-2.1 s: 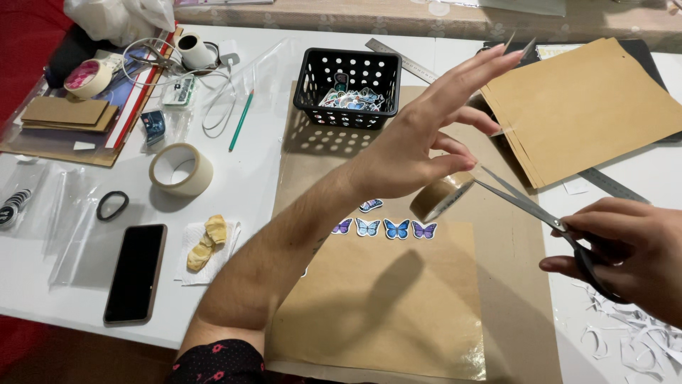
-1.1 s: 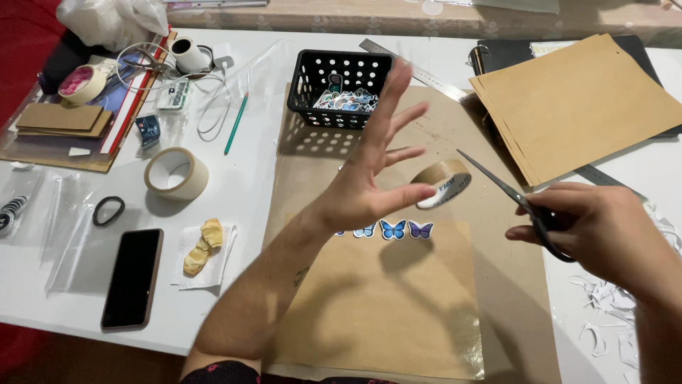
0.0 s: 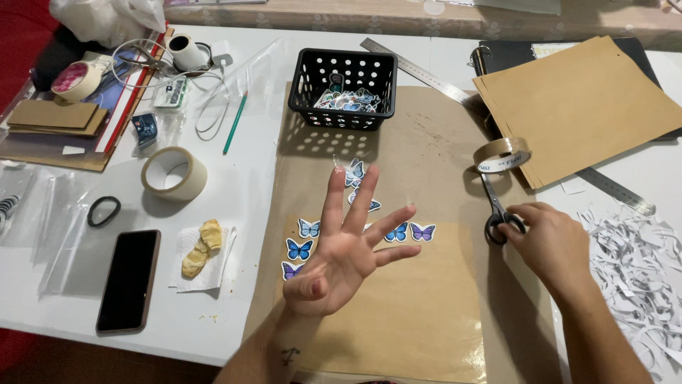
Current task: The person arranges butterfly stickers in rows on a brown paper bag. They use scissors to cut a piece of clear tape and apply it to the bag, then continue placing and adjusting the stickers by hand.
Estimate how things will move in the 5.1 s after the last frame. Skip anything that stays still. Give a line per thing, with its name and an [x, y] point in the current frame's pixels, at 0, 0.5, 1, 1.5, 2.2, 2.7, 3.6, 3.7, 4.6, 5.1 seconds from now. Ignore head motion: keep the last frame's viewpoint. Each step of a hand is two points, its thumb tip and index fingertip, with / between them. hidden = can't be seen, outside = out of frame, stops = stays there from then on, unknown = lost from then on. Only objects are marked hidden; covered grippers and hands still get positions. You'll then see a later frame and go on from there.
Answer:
small piece of clear tape: hidden hidden hidden [366, 222] [357, 218] [373, 215] [364, 232] [365, 233] [363, 228] [378, 238]
small piece of clear tape: [337, 162] [309, 172] [289, 164] [274, 159] [288, 162] hidden hidden hidden hidden [269, 218]
left hand: [325, 287]/[338, 169] [306, 296]/[313, 177] [300, 272]/[277, 175] [288, 246]/[277, 165] [293, 251]/[288, 168] [364, 241]/[365, 230] [360, 236]/[363, 230] [361, 236]/[365, 230] [357, 234]/[362, 225] [358, 252]/[358, 259]
right hand: [503, 226]/[509, 217] [416, 248]/[411, 238] [422, 183]/[422, 189] [365, 230]/[370, 224] [361, 225]/[368, 216] [382, 213]/[381, 204] [369, 232]/[370, 226] [368, 231]/[366, 213] [368, 227]/[368, 229] [385, 232]/[381, 232]

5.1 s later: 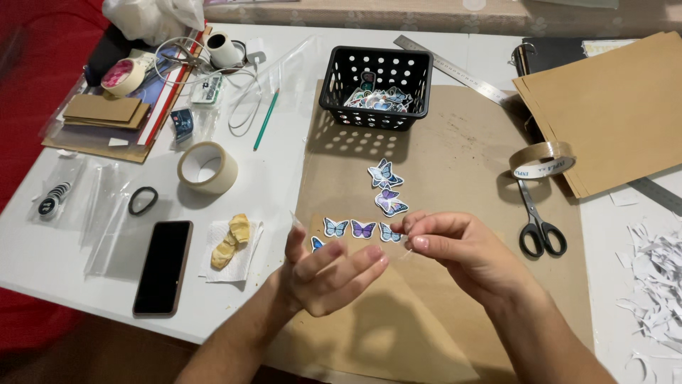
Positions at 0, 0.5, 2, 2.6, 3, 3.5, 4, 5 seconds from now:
purple butterfly sticker: [389, 201] [389, 201] [389, 201] [389, 201] [389, 201] [389, 201] [386, 197] [396, 289]
small piece of clear tape: [405, 245] [410, 253] [412, 281] [418, 294] [428, 293] [444, 246] hidden hidden
small piece of clear tape: [295, 219] [320, 210] hidden hidden hidden [295, 161] [294, 163] hidden
left hand: [384, 258]/[383, 265] [400, 269]/[403, 272] [406, 276]/[403, 283] [412, 299]/[408, 293] [411, 304]/[416, 269] [353, 203]/[350, 198] [344, 198]/[337, 179] [387, 280]/[390, 283]
right hand: [413, 239]/[408, 238] [414, 256]/[414, 254] [415, 293]/[420, 283] [430, 306]/[426, 300] [439, 295]/[444, 296] [444, 255]/[456, 220] [385, 209]/[404, 170] [396, 292]/[412, 281]

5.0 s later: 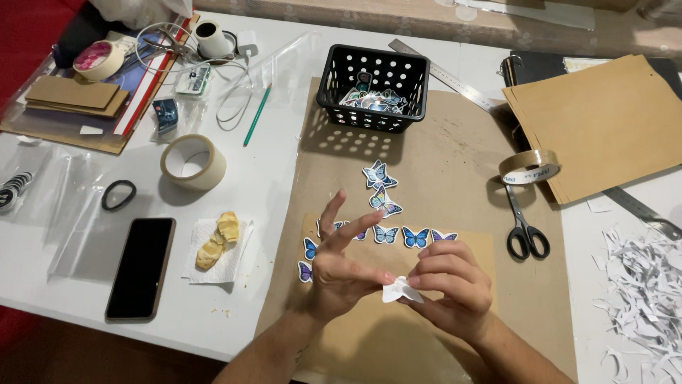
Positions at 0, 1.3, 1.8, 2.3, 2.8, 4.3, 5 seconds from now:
purple butterfly sticker: [402, 290] [494, 229] [345, 254] [346, 250] [346, 249] hidden hidden
left hand: [391, 281]/[394, 284] [470, 223]/[473, 224] [346, 276]/[329, 237] [347, 280]/[334, 243] [345, 275]/[340, 251] [487, 244]/[469, 184] [486, 243]/[474, 189]
right hand: [398, 293]/[414, 282] [491, 236]/[500, 231] [355, 253]/[357, 247] [357, 251]/[367, 234] [353, 251]/[364, 235] [522, 224]/[513, 200] [524, 246]/[524, 243]

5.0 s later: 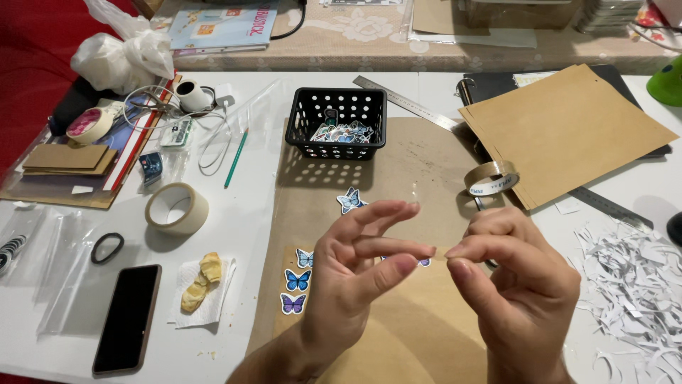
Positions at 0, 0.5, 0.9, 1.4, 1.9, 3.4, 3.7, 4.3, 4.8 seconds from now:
light blue butterfly sticker: [351, 201] [351, 201] [351, 201] hidden hidden [353, 200] [364, 198] [374, 280] [391, 347]
small piece of clear tape: [440, 257] [440, 268] [436, 275] [425, 282] [417, 290] hidden hidden hidden [391, 345]
small piece of clear tape: hidden hidden hidden hidden hidden hidden hidden [305, 162] [281, 210]
small piece of clear tape: hidden [267, 293] [286, 235] [310, 160] hidden hidden hidden [249, 173] [244, 201]
left hand: [414, 259]/[402, 209] [409, 266]/[426, 284] [424, 301]/[435, 296] [418, 277]/[412, 252] [406, 291]/[403, 292] [224, 221]/[241, 219] [318, 220]/[300, 184] [383, 266]/[367, 248] [381, 341]/[368, 348]
right hand: [454, 258]/[456, 255] [453, 261]/[451, 264] [448, 272]/[447, 281] [436, 281]/[439, 288] [422, 289]/[429, 287] [356, 205]/[359, 168] [361, 201]/[371, 176] [396, 282]/[425, 277] [413, 343]/[418, 331]

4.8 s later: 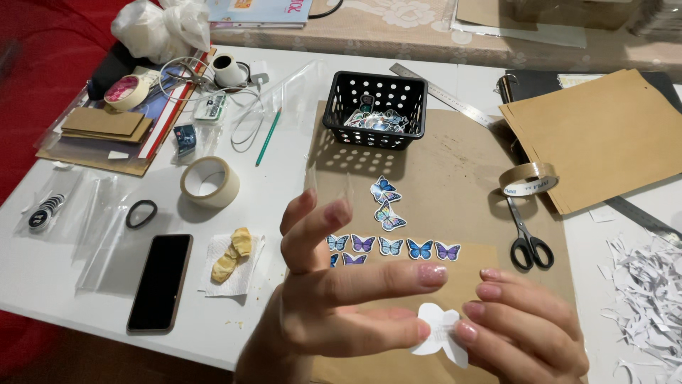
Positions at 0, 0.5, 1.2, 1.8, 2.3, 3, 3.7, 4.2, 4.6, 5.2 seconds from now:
light blue butterfly sticker: [440, 333] [443, 321] [385, 260] stops
small piece of clear tape: [346, 192] [375, 201] hidden hidden hidden [401, 242] [411, 251] [418, 259] [406, 290] [411, 294]
small piece of clear tape: [312, 179] [326, 183] [307, 219] hidden hidden hidden hidden hidden hidden hidden
left hand: [441, 325]/[430, 330] [446, 301]/[436, 311] [390, 291]/[364, 238] [389, 307]/[368, 253] [389, 303]/[378, 262] [334, 333]/[342, 244] [340, 354]/[360, 243] [382, 295]/[377, 280] [403, 299]/[411, 318] [405, 290]/[402, 268]
right hand: [456, 331]/[465, 320] [454, 308]/[457, 311] [395, 261]/[394, 259] [387, 261]/[403, 246] [389, 265]/[401, 249] [410, 240]/[408, 245] [419, 259]/[411, 247] [425, 262]/[427, 271] [415, 289]/[419, 299] [418, 297]/[415, 303]

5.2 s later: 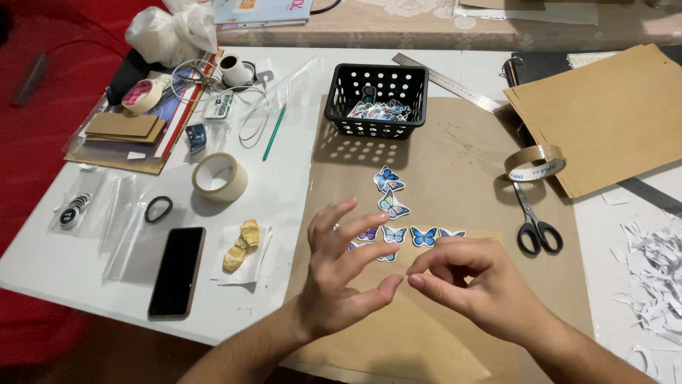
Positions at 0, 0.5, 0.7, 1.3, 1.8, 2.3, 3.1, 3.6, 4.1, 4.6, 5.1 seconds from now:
multicolored pastel butterfly sticker: [393, 206] [393, 206] [393, 206] [391, 205] [393, 200] [394, 292] [395, 305] [526, 220] [482, 244] stops
small piece of clear tape: [405, 276] [405, 287] [406, 290] hidden hidden hidden hidden hidden hidden hidden hidden
left hand: [400, 272]/[395, 250] [404, 290]/[398, 291] [405, 292]/[401, 296] [315, 248]/[340, 254] [349, 261]/[346, 248] [386, 285]/[382, 292] [390, 303]/[390, 303] [465, 264]/[455, 226] [479, 292]/[462, 245] [477, 289]/[468, 246] [478, 288]/[469, 249]
right hand: [411, 279]/[410, 284] [419, 291]/[414, 286] [415, 292]/[423, 293] [386, 221]/[404, 182] [402, 215]/[403, 174] [407, 292]/[418, 279] [410, 298]/[404, 295] [542, 229]/[543, 225] [491, 245]/[513, 230] [492, 246]/[517, 229] [492, 248]/[519, 234]

